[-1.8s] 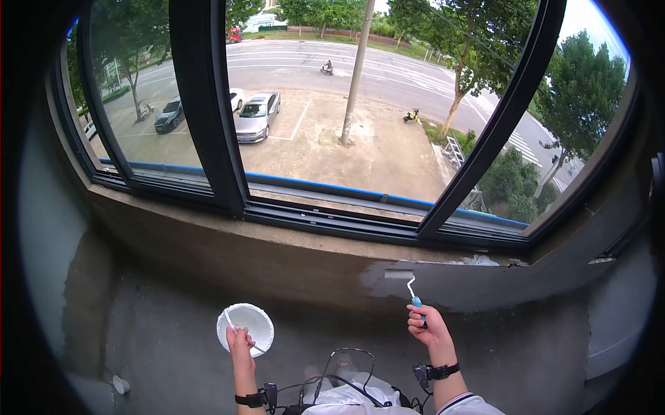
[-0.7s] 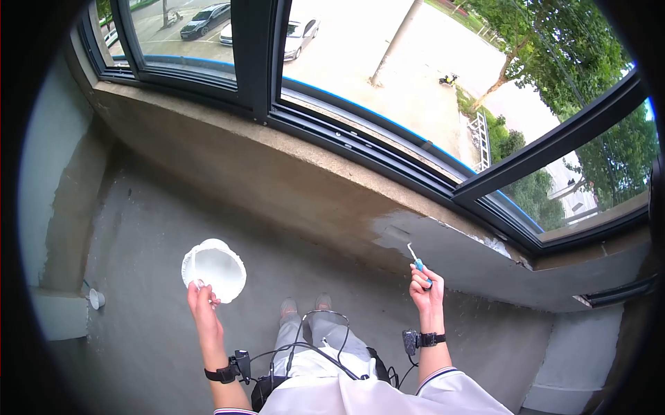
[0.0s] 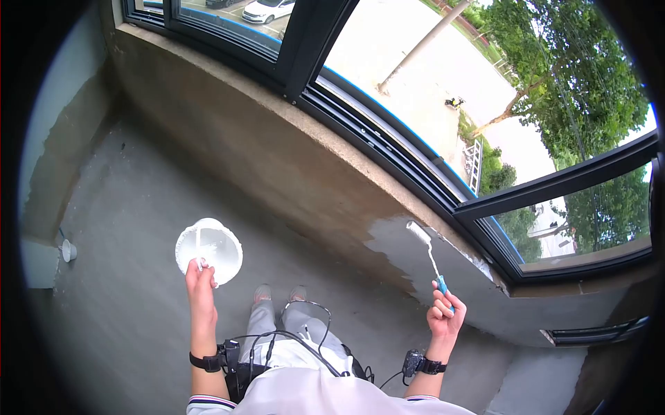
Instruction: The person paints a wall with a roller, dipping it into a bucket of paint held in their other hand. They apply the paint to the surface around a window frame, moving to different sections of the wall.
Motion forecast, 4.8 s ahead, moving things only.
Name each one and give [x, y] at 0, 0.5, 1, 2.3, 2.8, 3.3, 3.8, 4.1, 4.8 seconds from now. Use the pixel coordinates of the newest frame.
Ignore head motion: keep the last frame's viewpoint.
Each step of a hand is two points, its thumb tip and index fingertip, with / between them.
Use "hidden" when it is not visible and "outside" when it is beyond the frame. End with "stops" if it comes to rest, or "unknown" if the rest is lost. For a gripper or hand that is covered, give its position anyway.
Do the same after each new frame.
white paint bucket: [209, 252] [207, 264] [215, 250] [207, 262] [205, 256] [225, 258] [207, 256] [205, 249] [207, 250]
small paint roller with blue handle: [433, 262] [383, 250] [430, 256] [452, 245] [430, 266] [424, 253] [405, 251] [417, 252] [322, 250]
left hand: [209, 268]/[209, 263] [201, 273]/[202, 270] [211, 262]/[211, 259] [203, 274]/[201, 269] [206, 262]/[204, 256] [214, 262]/[212, 256] [202, 266]/[201, 262] [199, 279]/[200, 267] [202, 262]/[207, 259]
right hand: [449, 292]/[439, 284] [394, 257]/[386, 255] [450, 283]/[438, 275] [462, 283]/[452, 268] [438, 295]/[428, 285] [436, 272]/[426, 266] [413, 265]/[405, 261] [434, 274]/[421, 267] [350, 303]/[340, 290]

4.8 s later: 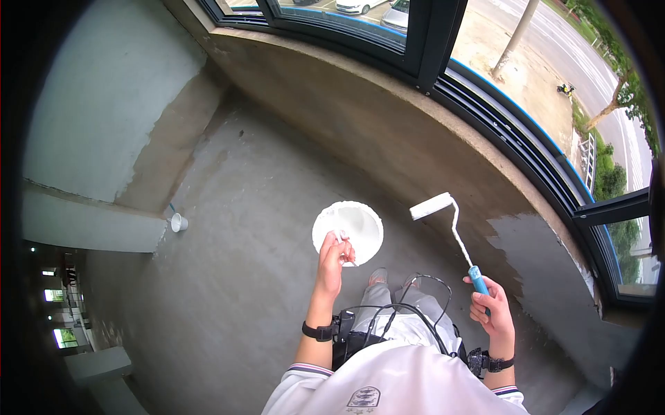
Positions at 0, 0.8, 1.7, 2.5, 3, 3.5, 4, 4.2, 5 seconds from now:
white paint bucket: [348, 231] [374, 238] [378, 238] [391, 230] [422, 215] [415, 213] [433, 234] [417, 231] [337, 247]
small paint roller with blue handle: [459, 241] [385, 258] [381, 256] [401, 243] [426, 232] [417, 235] [433, 259] [443, 263] [518, 300]
left hand: [341, 242]/[347, 240] [377, 257]/[373, 254] [358, 250]/[360, 272] [357, 227]/[362, 251] [399, 227]/[402, 247] [389, 219]/[390, 238] [410, 212]/[408, 235] [395, 218]/[397, 237] [324, 245]/[318, 233]
right hand: [475, 296]/[468, 282] [387, 280]/[385, 272] [389, 281]/[386, 276] [410, 268]/[405, 265] [427, 278]/[436, 255] [425, 277]/[427, 249] [443, 281]/[445, 280] [448, 291]/[446, 291] [503, 324]/[501, 323]

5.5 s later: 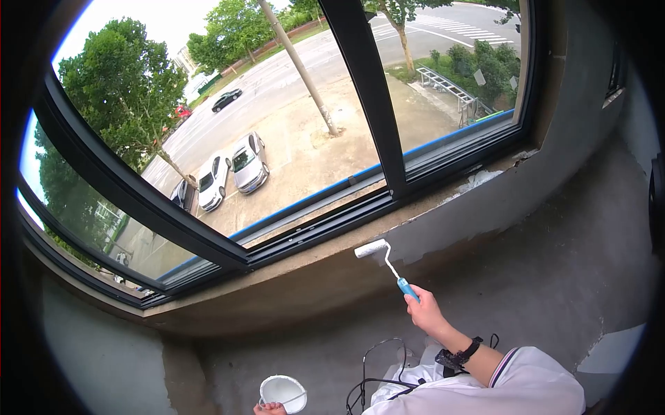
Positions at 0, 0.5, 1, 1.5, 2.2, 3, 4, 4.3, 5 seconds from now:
white paint bucket: [283, 394] [276, 409] [250, 385] [262, 408] [251, 406] [246, 399] [259, 399] [260, 393] [269, 357]
small paint roller with blue handle: [392, 268] [378, 278] [360, 287] [367, 282] [369, 295] [365, 284] [363, 286] [368, 288] [367, 282]
left hand: [262, 405]/[264, 404] [242, 414]/[245, 409] [238, 397]/[242, 397] [242, 408]/[247, 411] [239, 411]/[242, 413] [236, 407]/[239, 408] [247, 404]/[249, 407] [248, 400]/[250, 401] [252, 372]/[254, 375]
right hand: [405, 297]/[405, 299] [388, 302]/[387, 302] [372, 317]/[370, 311] [381, 303]/[378, 302] [380, 307]/[379, 309] [382, 297]/[378, 308] [374, 296]/[377, 302] stops

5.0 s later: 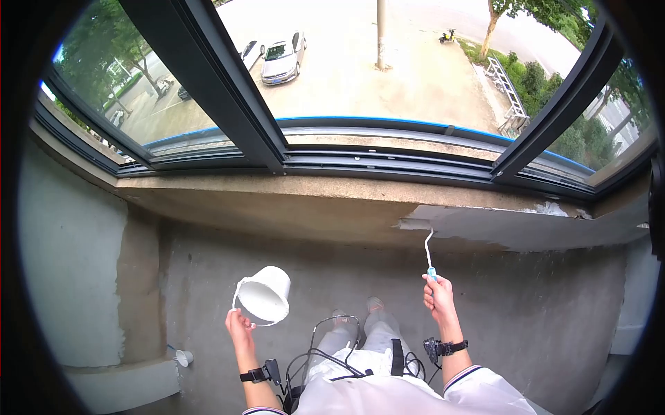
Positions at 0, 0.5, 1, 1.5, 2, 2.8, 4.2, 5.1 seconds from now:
white paint bucket: [264, 295] [245, 340] [260, 338] [252, 349] [264, 339] [270, 336] [262, 330] [274, 331]
small paint roller with blue handle: [428, 252] [427, 248] [415, 249] [428, 254] [432, 257] [417, 252] [453, 259] [428, 253]
left hand: [237, 310]/[239, 314] [227, 337]/[229, 340] [235, 354]/[238, 358] [231, 353]/[234, 356] [236, 347]/[238, 351] [240, 347]/[242, 351] [238, 334]/[240, 339] [248, 337]/[250, 341]
right hand: [428, 276]/[424, 278] [427, 268]/[427, 271] [415, 264]/[421, 268] [423, 287]/[425, 282] [427, 286]/[428, 287] [416, 266]/[418, 269] [450, 297]/[447, 289] [425, 279]/[422, 274]

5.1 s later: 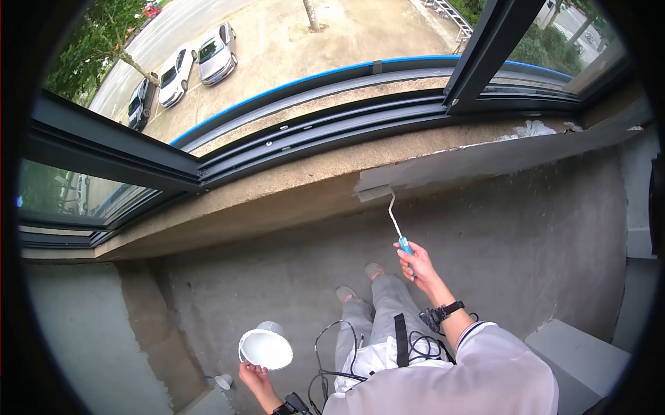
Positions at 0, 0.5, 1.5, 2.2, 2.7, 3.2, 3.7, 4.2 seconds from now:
white paint bucket: [266, 347] [270, 340] [268, 340] [260, 329] [252, 344] [255, 337] [259, 329] [267, 340]
small paint roller with blue handle: [395, 221] [387, 217] [405, 214] [452, 236] [419, 215] [439, 219] [466, 224] [414, 204]
left hand: [244, 362]/[247, 364] [248, 357]/[250, 360] [242, 362]/[245, 362] [233, 345]/[238, 349] [233, 359]/[233, 354] unknown
right hand: [399, 252]/[395, 247] [389, 235]/[387, 235] [406, 234]/[412, 238] [450, 282]/[450, 277] [413, 247]/[418, 247] unknown

